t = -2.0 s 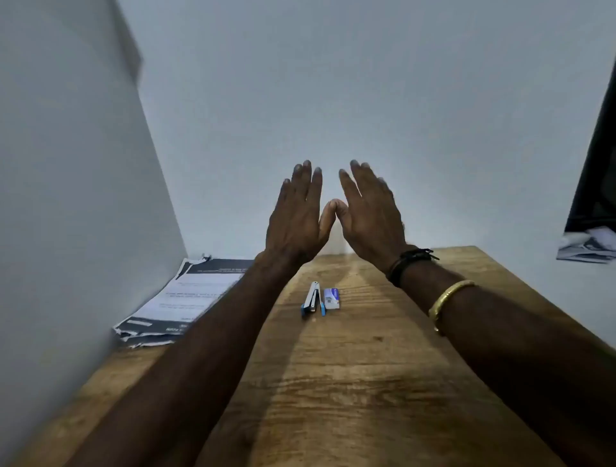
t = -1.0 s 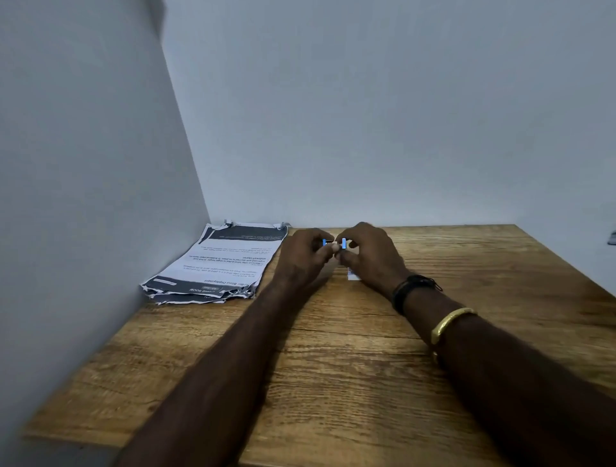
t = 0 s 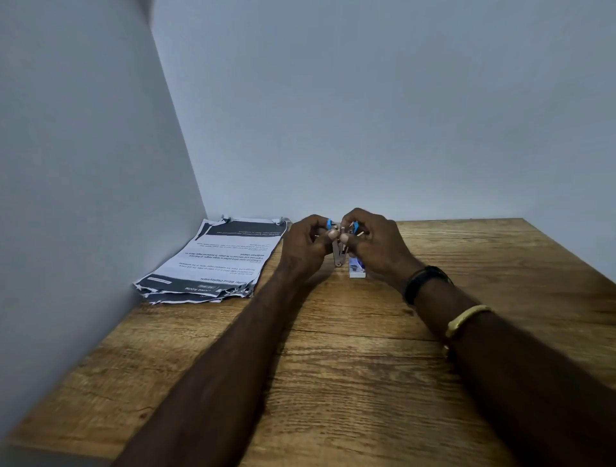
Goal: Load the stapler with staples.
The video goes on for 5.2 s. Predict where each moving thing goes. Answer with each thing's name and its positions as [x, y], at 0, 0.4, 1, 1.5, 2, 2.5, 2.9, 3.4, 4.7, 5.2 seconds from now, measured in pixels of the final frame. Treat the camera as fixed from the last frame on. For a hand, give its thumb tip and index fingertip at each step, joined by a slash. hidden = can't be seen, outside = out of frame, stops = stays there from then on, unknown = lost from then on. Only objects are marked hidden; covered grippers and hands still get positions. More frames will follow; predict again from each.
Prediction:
blue and silver stapler: [340, 246] [340, 238] [340, 246] [355, 241] [355, 244] [356, 244] [353, 246] [347, 243] [345, 242] [348, 250]
left hand: [329, 232]/[329, 232] [308, 226]/[305, 219] [322, 244]/[319, 261] [359, 228]/[342, 248] [364, 225]/[347, 247] [356, 234]/[349, 251] [345, 231]/[349, 247] [338, 253]/[337, 244] [341, 251]/[338, 241] [345, 257]/[350, 250]
right hand: [344, 234]/[345, 230] [364, 222]/[367, 216] [367, 236]/[365, 231] [369, 235]/[358, 231] [363, 237]/[356, 234] [363, 239]/[358, 236] [371, 237]/[365, 235] [379, 234]/[366, 234] [357, 231]/[355, 231] [361, 245]/[374, 239]

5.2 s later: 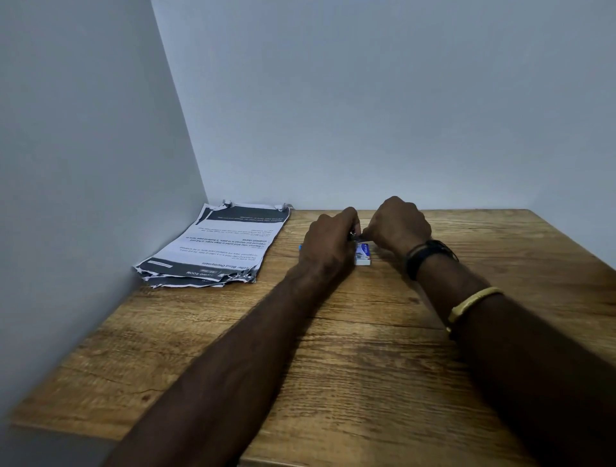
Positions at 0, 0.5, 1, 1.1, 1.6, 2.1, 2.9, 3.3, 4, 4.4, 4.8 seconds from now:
blue and silver stapler: [354, 236] [352, 234] [341, 233] [338, 229] [336, 242] [337, 243] [326, 245] stops
small blue and white staple box: [363, 254] [363, 254] [363, 254] [363, 254] [363, 254] [363, 254] [355, 211] [341, 208] [333, 209] stops
left hand: [350, 244]/[356, 237] [348, 242]/[354, 233] [341, 243]/[336, 232] [335, 243]/[329, 232] [330, 248]/[327, 238] [340, 248]/[330, 234] [339, 198]/[334, 203] [339, 207]/[327, 211] [323, 207]/[321, 214] stops
right hand: [366, 232]/[379, 227] [354, 231]/[373, 239] [355, 227]/[365, 239] [346, 235]/[358, 244] [336, 254]/[350, 256] [356, 233]/[360, 239] [348, 216]/[354, 195] [340, 216]/[344, 197] [357, 204]/[356, 201] [356, 212]/[352, 204] [354, 208]/[351, 213]

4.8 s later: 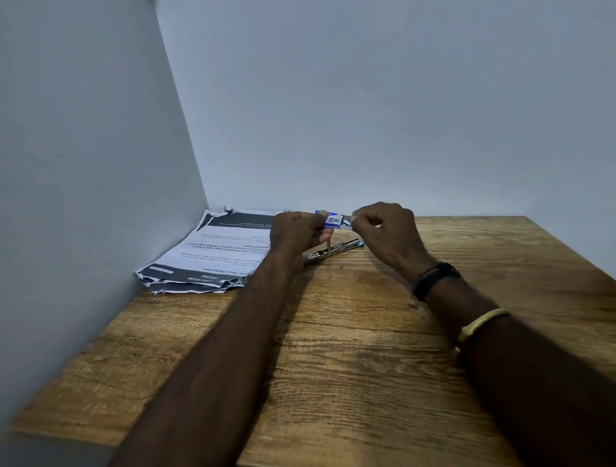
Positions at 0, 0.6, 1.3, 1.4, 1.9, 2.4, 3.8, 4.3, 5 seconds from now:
right hand: [354, 216]/[351, 220] [358, 219]/[356, 224] [355, 220]/[357, 225] [357, 218]/[357, 223] [360, 220]/[354, 212] [355, 221]/[353, 217] [340, 259]/[339, 259] [354, 219]/[353, 218] [360, 224]/[356, 214]

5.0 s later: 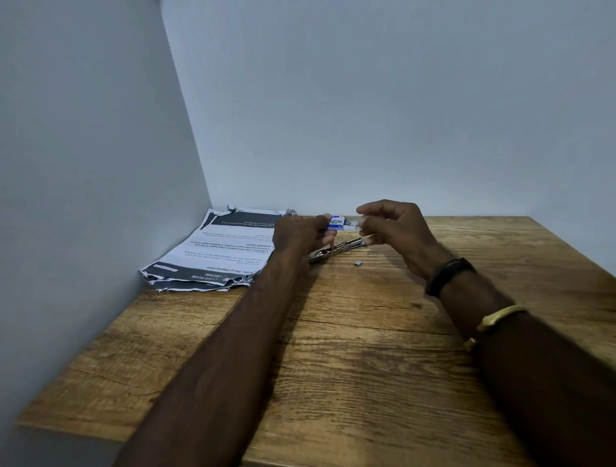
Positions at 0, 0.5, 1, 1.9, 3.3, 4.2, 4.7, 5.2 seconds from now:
blue and silver stapler: [330, 251] [330, 251] [330, 251] [330, 251] [348, 243] [348, 244] [351, 241] [351, 239]
small blue and white staple box: [339, 222] [340, 224] [341, 225] [384, 238] hidden hidden hidden hidden
short strip of staples: [357, 263] [357, 263] [357, 263] [357, 263] [358, 239] hidden hidden hidden
left hand: [332, 219]/[327, 225] [332, 220]/[329, 225] [337, 216]/[329, 221] [322, 229]/[324, 218] [344, 249]/[343, 233] [350, 249]/[347, 232] [344, 245]/[344, 230] [346, 242]/[343, 228]
right hand: [364, 223]/[360, 214] [355, 230]/[358, 219] [354, 229]/[354, 221] [382, 240]/[390, 243] [359, 237]/[356, 236] [361, 239]/[350, 239] [368, 236]/[360, 235] [367, 239]/[361, 234]

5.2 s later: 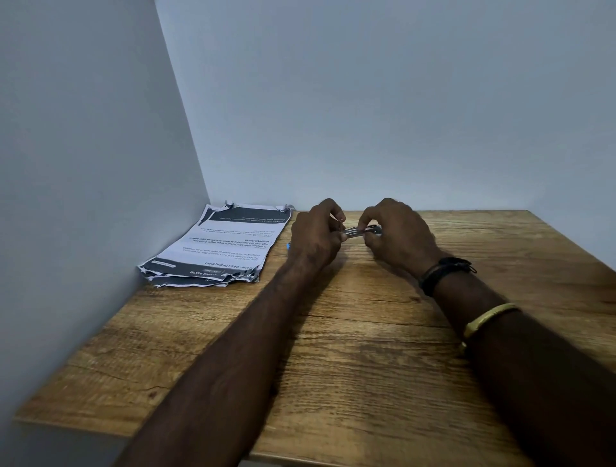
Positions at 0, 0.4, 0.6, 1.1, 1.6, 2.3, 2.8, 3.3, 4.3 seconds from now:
blue and silver stapler: [349, 233] [350, 233] [350, 233] [350, 235] [349, 235] [358, 233] [351, 254] [336, 230] [360, 227]
left hand: [344, 237]/[341, 222] [345, 237]/[343, 223] [343, 238]/[342, 222] [344, 237]/[348, 216] [333, 242]/[355, 222] [353, 233]/[344, 238] [355, 236]/[360, 244] [338, 231]/[341, 232] [368, 239]/[363, 238]
right hand: [366, 234]/[360, 228] [366, 235]/[362, 231] [367, 236]/[364, 232] [365, 238]/[369, 233] [364, 237]/[369, 233] [374, 236]/[371, 222] [366, 237]/[355, 220] [347, 246]/[344, 231] [358, 213]/[354, 216]

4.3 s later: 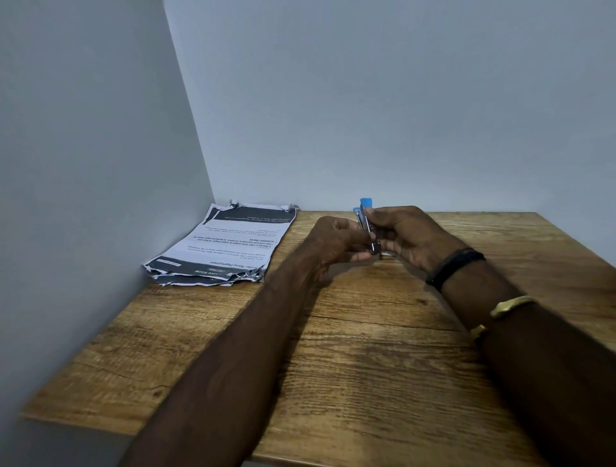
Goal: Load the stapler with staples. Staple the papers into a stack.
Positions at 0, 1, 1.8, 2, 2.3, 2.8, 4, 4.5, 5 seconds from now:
blue and silver stapler: [367, 227] [372, 237] [359, 246] stops
stack of printed papers: [226, 244] [226, 244] [226, 244] [226, 244] [226, 244] [242, 245] [245, 250] [245, 248] [249, 238]
left hand: [374, 240]/[369, 238] [341, 231]/[344, 229] [357, 251]/[354, 235] [347, 235]/[353, 229] [302, 206]/[301, 213] [212, 234]/[208, 229] [201, 233]/[198, 225] [201, 221]/[205, 209] [202, 185]/[219, 169]
right hand: [364, 213]/[360, 216] [356, 223]/[367, 224] [355, 248]/[370, 240] [354, 228]/[360, 225] [308, 207]/[306, 213] [281, 234]/[288, 220] [280, 235]/[285, 221] [279, 235]/[277, 227] [281, 211]/[279, 206]

